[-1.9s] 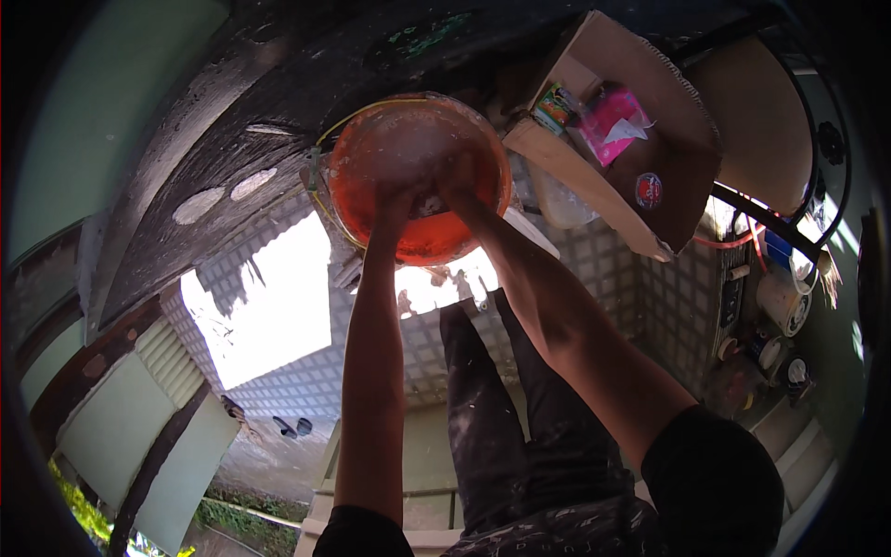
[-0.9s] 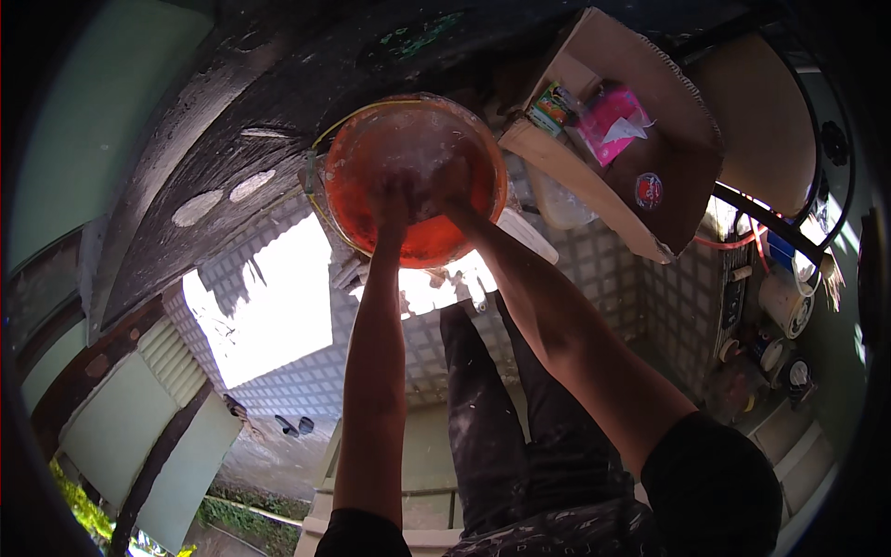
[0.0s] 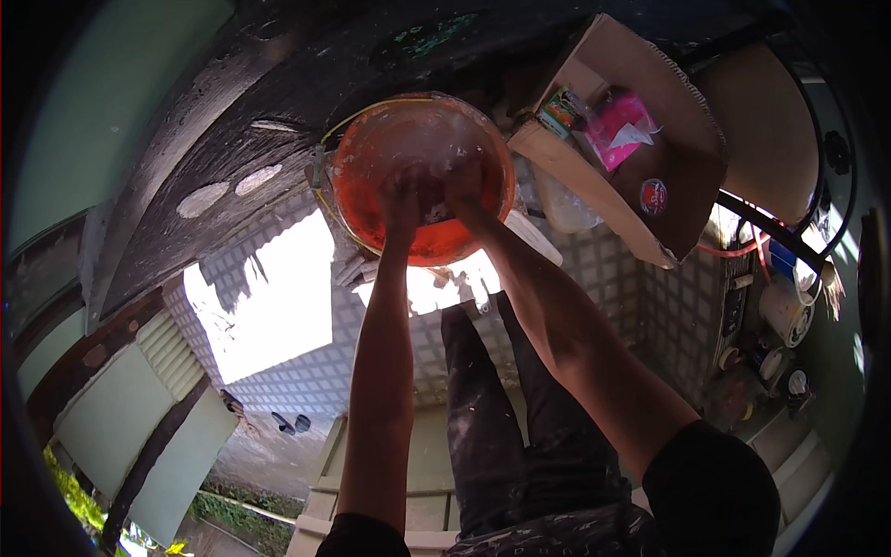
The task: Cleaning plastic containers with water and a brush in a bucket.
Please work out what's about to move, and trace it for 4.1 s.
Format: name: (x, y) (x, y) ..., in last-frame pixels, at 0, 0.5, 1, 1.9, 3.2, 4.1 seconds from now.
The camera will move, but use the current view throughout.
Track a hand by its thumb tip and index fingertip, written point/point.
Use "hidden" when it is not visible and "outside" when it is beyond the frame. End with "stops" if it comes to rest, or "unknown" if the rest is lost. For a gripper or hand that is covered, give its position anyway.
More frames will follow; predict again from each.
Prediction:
left hand: (404, 177)/(415, 178) (397, 166)/(417, 162) (421, 174)/(416, 179) (390, 177)/(397, 178) (397, 163)/(402, 167) (392, 171)/(391, 153)
right hand: (424, 178)/(441, 162) (401, 186)/(403, 174) (433, 161)/(442, 152) (424, 175)/(440, 156) (430, 187)/(436, 181) (433, 165)/(440, 151)

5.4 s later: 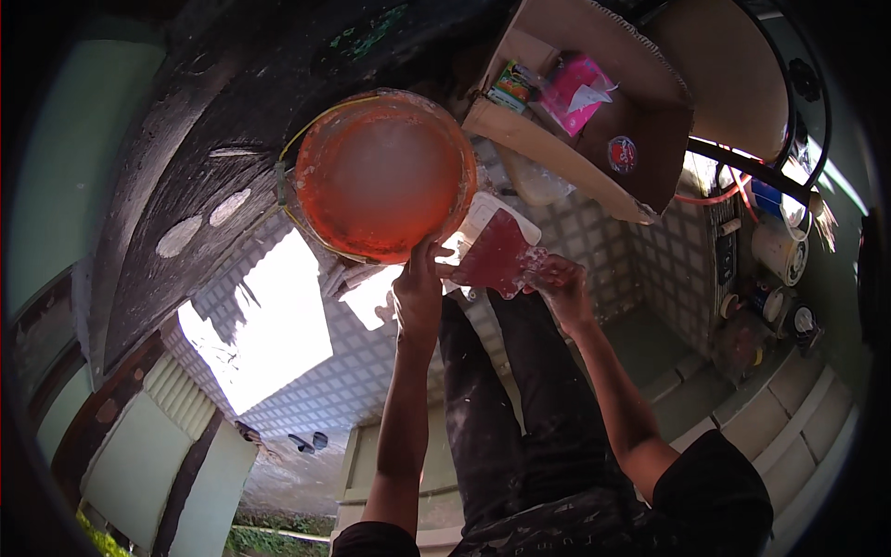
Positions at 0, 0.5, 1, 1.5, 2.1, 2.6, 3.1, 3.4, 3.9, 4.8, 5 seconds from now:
red plastic scraper: (498, 256) (556, 251) (558, 250) (505, 227) (490, 227) stops
translucent rectangular plastic container: (491, 227) (491, 227) (499, 228) (467, 323) (414, 386) (385, 464) (354, 506) (353, 521) (363, 500) (330, 226) (308, 233)
narrow metal putty knife with dark handle: hidden hidden hidden hidden (471, 260) (433, 240) (472, 235) (482, 256) (440, 281) (632, 267) (609, 270)
left hand: (431, 253)/(432, 235) (494, 268)/(487, 271) (485, 248)/(480, 251) (458, 338)/(457, 331) (422, 384)/(422, 380) (396, 413)/(394, 396) (374, 441)/(352, 415) (385, 437)/(353, 406) (366, 415)/(353, 342) (389, 218)/(312, 148) (300, 201)/(299, 158)
right hand: (529, 277)/(530, 273) (579, 277)/(579, 274) (576, 277)/(577, 270) (516, 257)/(513, 244) (470, 273)/(469, 265) (463, 282)/(464, 268) (480, 258)/(480, 261) (491, 294)/(495, 294) (459, 346)/(459, 322) (609, 313)/(613, 296) (595, 327)/(601, 292)

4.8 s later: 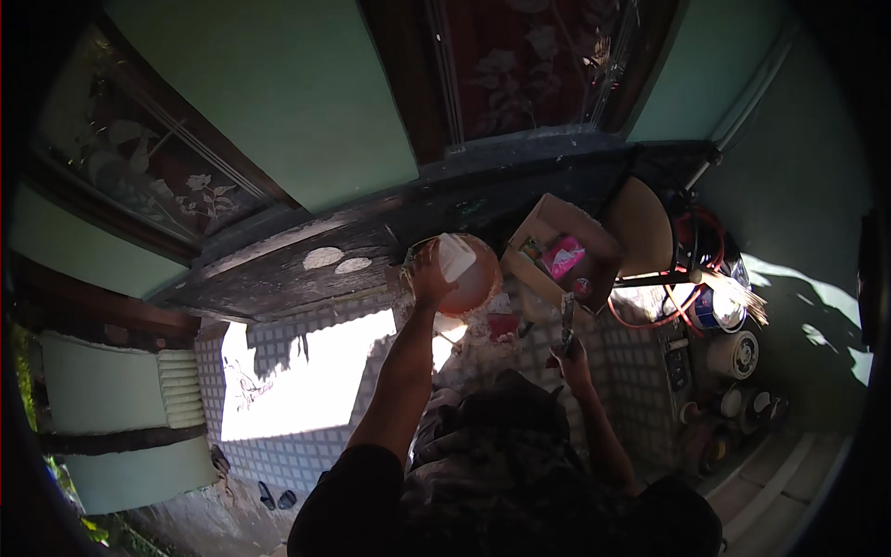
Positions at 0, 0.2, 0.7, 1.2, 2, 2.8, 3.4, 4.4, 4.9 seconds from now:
translucent rectangular plastic container: (448, 259) (441, 258) (433, 275) (415, 282) (401, 290) (398, 293) (416, 310) (418, 310) (432, 321)
narrow metal putty knife with dark handle: (567, 323) (548, 312) (468, 310) (436, 320) (438, 329) (426, 321) (432, 342) (439, 368) (439, 358)
left hand: (459, 284)/(442, 240) (434, 255)/(433, 244) (392, 274)/(426, 256) (370, 290)/(411, 263) (361, 302)/(386, 273) (357, 301)/(388, 274) (383, 309)/(417, 289) (375, 312)/(419, 291) (389, 322)/(426, 300)
right hand: (554, 347)/(558, 342) (541, 340)/(546, 327) (492, 338)/(481, 313) (455, 345)/(446, 323) (458, 353)/(451, 332) (444, 345)/(440, 327) (448, 358)/(440, 339) (441, 372)/(439, 358) (438, 370)/(434, 353)

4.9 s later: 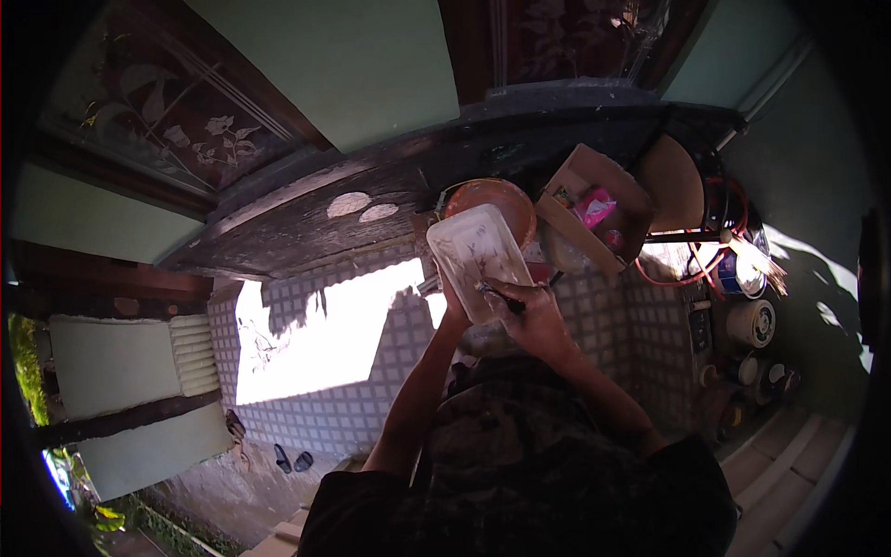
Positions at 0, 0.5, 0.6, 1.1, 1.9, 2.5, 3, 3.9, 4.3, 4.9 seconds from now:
translucent rectangular plastic container: (479, 260) (479, 252) (479, 249) (460, 264) (460, 259) (464, 273) (456, 249) (458, 260) (452, 275) (454, 247)
narrow metal putty knife with dark handle: (497, 294) (493, 291) (493, 287) (468, 276) (458, 287) (466, 303) (484, 317) (465, 311) (452, 295) (446, 271)
left hand: (434, 261)/(471, 239) (433, 268)/(450, 244) (435, 266)/(446, 244) (398, 255)/(438, 227) (405, 246)/(439, 229) (416, 257)/(461, 256) (408, 250)/(453, 232) (396, 263)/(425, 237) (389, 254)/(420, 221) (405, 257)/(404, 220)
right hand: (496, 307)/(492, 289) (486, 295)/(484, 274) (485, 292)/(484, 271) (485, 294)/(481, 269) (479, 303)/(471, 282) (493, 313)/(479, 294) (478, 322)/(476, 303) (464, 319)/(461, 294) (468, 311)/(465, 290) (465, 294)/(461, 281)

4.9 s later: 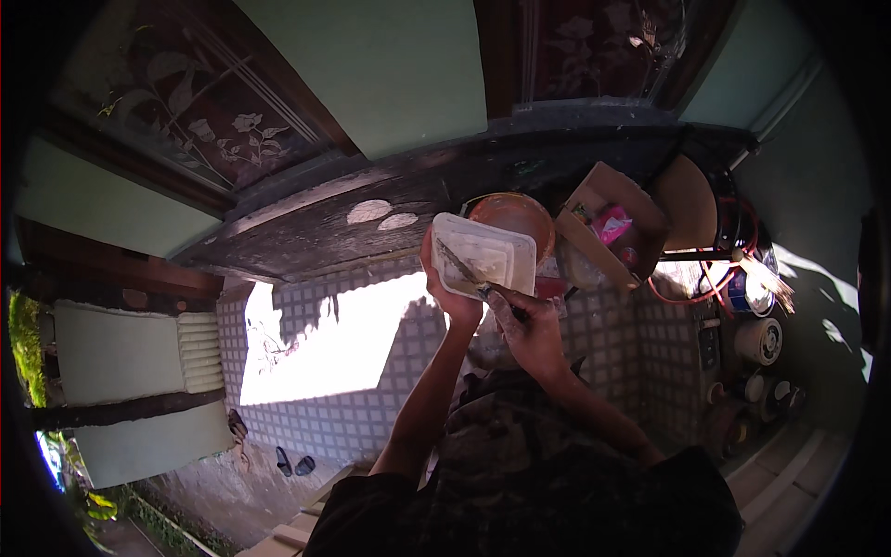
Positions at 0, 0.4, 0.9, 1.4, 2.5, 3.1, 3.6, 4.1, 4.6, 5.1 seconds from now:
translucent rectangular plastic container: (483, 258) (484, 267) (493, 289) (490, 299) (502, 284) (490, 276) (491, 279) (484, 267) (478, 293) (474, 309)
narrow metal putty knife with dark handle: (476, 280) (490, 278) (516, 279) (535, 273) (521, 288) (521, 288) (514, 280) (499, 270) (501, 269) (490, 279)
left hand: (436, 264)/(434, 229) (421, 270)/(435, 234) (428, 264)/(459, 238) (424, 264)/(462, 246) (446, 255)/(481, 233) (428, 241)/(471, 221) (431, 250)/(476, 227) (421, 255)/(457, 230) (427, 238)/(472, 237) (435, 251)/(475, 255)
right hand: (494, 303)/(489, 291) (503, 300)/(507, 277) (536, 301)/(531, 275) (556, 298)/(554, 272) (536, 310)/(536, 282) (543, 308)/(535, 278) (533, 299)/(528, 272) (515, 292)/(513, 263) (535, 285)/(511, 259) (519, 289)/(498, 265)

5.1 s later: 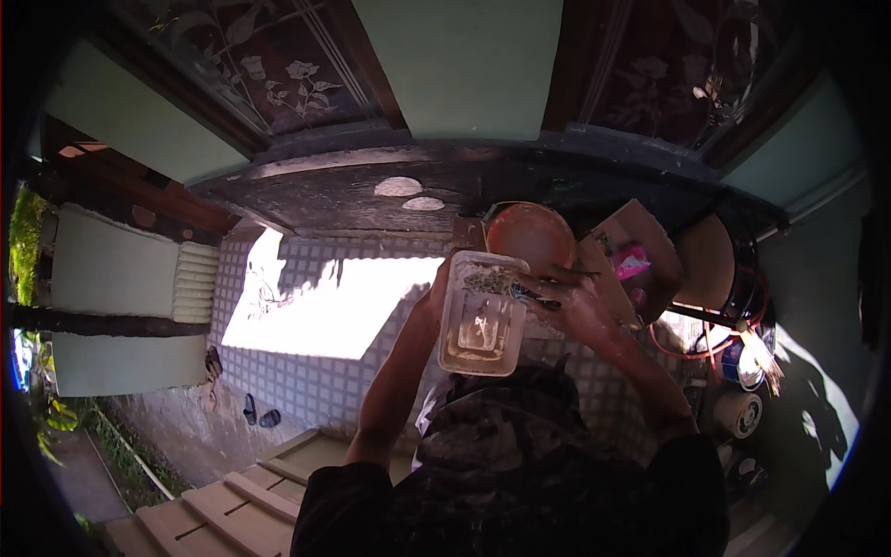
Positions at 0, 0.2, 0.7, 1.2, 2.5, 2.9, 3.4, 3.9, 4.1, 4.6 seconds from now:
translucent rectangular plastic container: (483, 312) (481, 310) (472, 309) (463, 311) (453, 300) (442, 282) (426, 260) (435, 272) (442, 270) (409, 324)
narrow metal putty knife with dark handle: (508, 288) (508, 290) (492, 310) (483, 306) (474, 330) (478, 319) (499, 299) (496, 282) (496, 281) (542, 275)
left hand: (460, 246)/(498, 259) (457, 247)/(494, 261) (445, 236)/(490, 254) (434, 242)/(480, 254) (419, 234)/(465, 240) (377, 225)/(441, 221) (349, 262)/(387, 220) (375, 301)/(388, 245) (383, 299)/(390, 249) (350, 334)/(371, 306)
right hand: (534, 304)/(520, 276) (530, 308)/(519, 279) (523, 327)/(503, 299) (511, 321)/(495, 297) (509, 342)/(485, 314) (515, 336)/(493, 306) (515, 317)/(515, 289) (506, 302)/(513, 278) (505, 299)/(512, 276) (546, 281)/(542, 291)

